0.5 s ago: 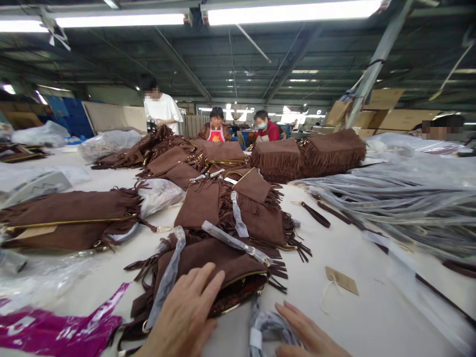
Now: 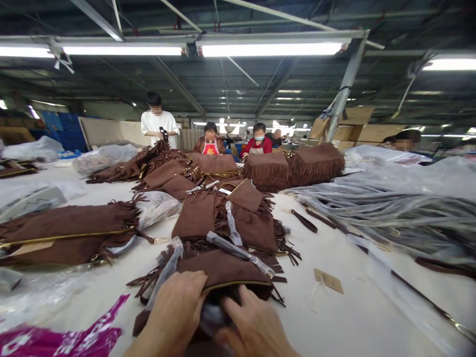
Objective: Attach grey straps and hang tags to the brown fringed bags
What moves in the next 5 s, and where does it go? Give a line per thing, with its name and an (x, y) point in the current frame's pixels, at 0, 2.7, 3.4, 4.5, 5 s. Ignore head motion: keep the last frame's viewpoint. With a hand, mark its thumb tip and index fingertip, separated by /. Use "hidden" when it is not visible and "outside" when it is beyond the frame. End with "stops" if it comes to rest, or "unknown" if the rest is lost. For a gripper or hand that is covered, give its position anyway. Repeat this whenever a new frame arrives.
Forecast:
brown fringed bag: (219, 281) (237, 281) (237, 281) (237, 281) (211, 282)
brown paper hang tag: (328, 281) (322, 295) hidden (352, 347) (348, 356)
left hand: (200, 287)/(208, 284) (233, 288)/(239, 294) (292, 298)/(296, 309) (314, 284)/(326, 298) (270, 289)/(278, 303)
right hand: (226, 325)/(220, 305) (314, 261)/(311, 270) (299, 273)/(289, 276) (324, 290)/(293, 269) (295, 316)/(290, 324)

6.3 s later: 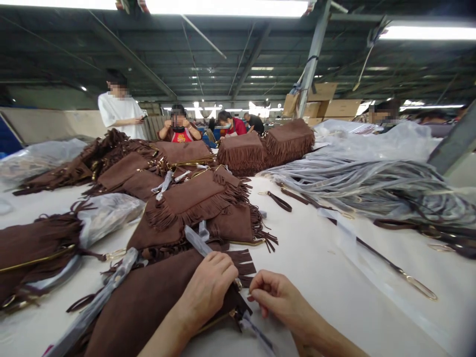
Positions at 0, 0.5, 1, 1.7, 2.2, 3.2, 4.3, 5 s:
brown fringed bag: (160, 300) (153, 303) (152, 303) (152, 304) (151, 307) (152, 306) (156, 305) (156, 304)
brown paper hang tag: (303, 345) (300, 340) (300, 340) hidden hidden (283, 332) (271, 314) (257, 316)
left hand: (233, 277)/(234, 285) (231, 275)/(232, 281) (229, 273)/(232, 280) (229, 272)/(232, 279) (227, 276)/(232, 281) (224, 272)/(229, 278) (234, 278)/(234, 284) (231, 268)/(226, 271)
right hand: (250, 292)/(252, 297) (242, 286)/(248, 284) (239, 284)/(248, 283) (235, 284)/(245, 283) (233, 291)/(241, 280) (239, 299)/(241, 290) (237, 273)/(236, 266) (266, 322)/(241, 317)

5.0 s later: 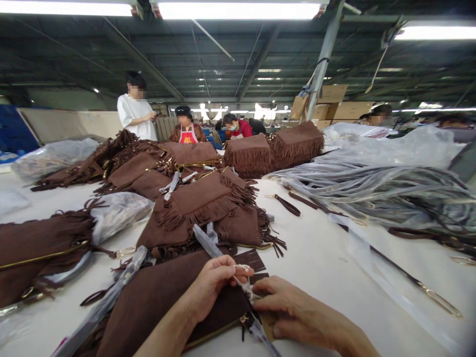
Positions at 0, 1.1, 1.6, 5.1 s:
brown paper hang tag: (268, 322) (252, 278) (224, 246) hidden
left hand: (241, 271)/(236, 274) (251, 282)/(253, 280) (226, 248)/(218, 254) (190, 294)/(209, 264)
right hand: (277, 329)/(251, 321) (262, 276)/(267, 286) (263, 311)/(259, 310) (268, 253)/(260, 229)

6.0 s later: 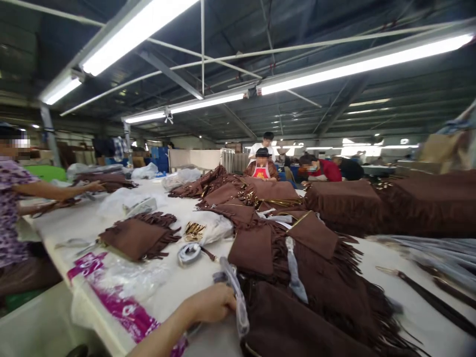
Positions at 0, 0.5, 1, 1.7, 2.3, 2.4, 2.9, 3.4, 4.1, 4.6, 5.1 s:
coiled grey strap: (190, 254) (192, 253) (192, 278) (193, 281) (193, 281) (193, 281) (193, 281) (193, 281) (188, 277) (221, 283) (226, 291)
clear plastic bag: (130, 281) (130, 281) (130, 281) (125, 279) (119, 282) (120, 282) (122, 284) (129, 278) stops
left hand: (232, 306)/(247, 314) (187, 268)/(194, 259) (178, 297)/(189, 282) (147, 284)/(159, 268) (152, 283)/(158, 271) (155, 283)/(158, 270) (152, 283)/(158, 270) (166, 262)/(171, 251) (203, 246)/(210, 244) (227, 245)/(231, 238) (245, 245)/(245, 246)

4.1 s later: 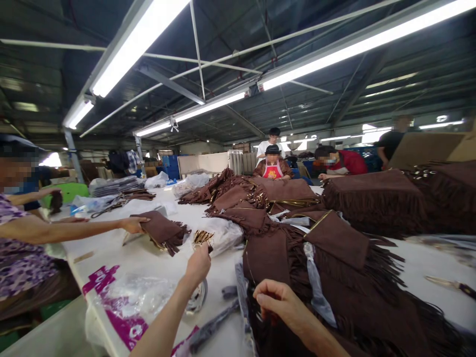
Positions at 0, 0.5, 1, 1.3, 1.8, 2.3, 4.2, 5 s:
coiled grey strap: (196, 293) (229, 303) (233, 315) (249, 321) (250, 326) (251, 324) hidden hidden
left hand: (210, 258)/(217, 255) (231, 260)/(237, 250) (251, 260)/(252, 260) (264, 270)/(264, 262) (260, 267)/(265, 262) (266, 278)/(276, 271) outside (307, 333)/(305, 346)
right hand: (255, 296)/(256, 301) (253, 306)/(253, 308) (266, 290)/(256, 280) (259, 276)/(259, 282) (285, 278)/(287, 293) (284, 278)/(284, 291) unknown

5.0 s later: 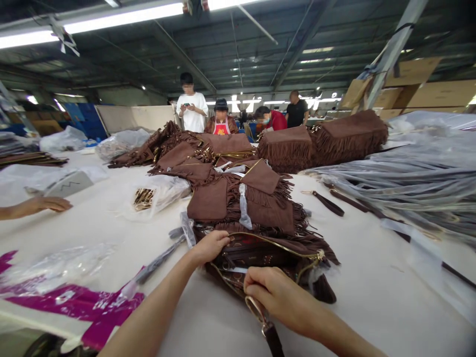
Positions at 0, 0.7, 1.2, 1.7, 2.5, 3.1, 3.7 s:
left hand: (231, 241)/(230, 248) (229, 241)/(228, 245) (227, 240)/(226, 245) (218, 241)/(222, 243) (213, 246)/(217, 251) (228, 243)/(223, 246) (232, 251)/(233, 261)
right hand: (251, 292)/(252, 308) (241, 277)/(233, 280) (226, 264)/(227, 266) (221, 259)/(227, 264) (229, 260)/(232, 252) (238, 247)/(235, 243) (239, 246)/(237, 237)

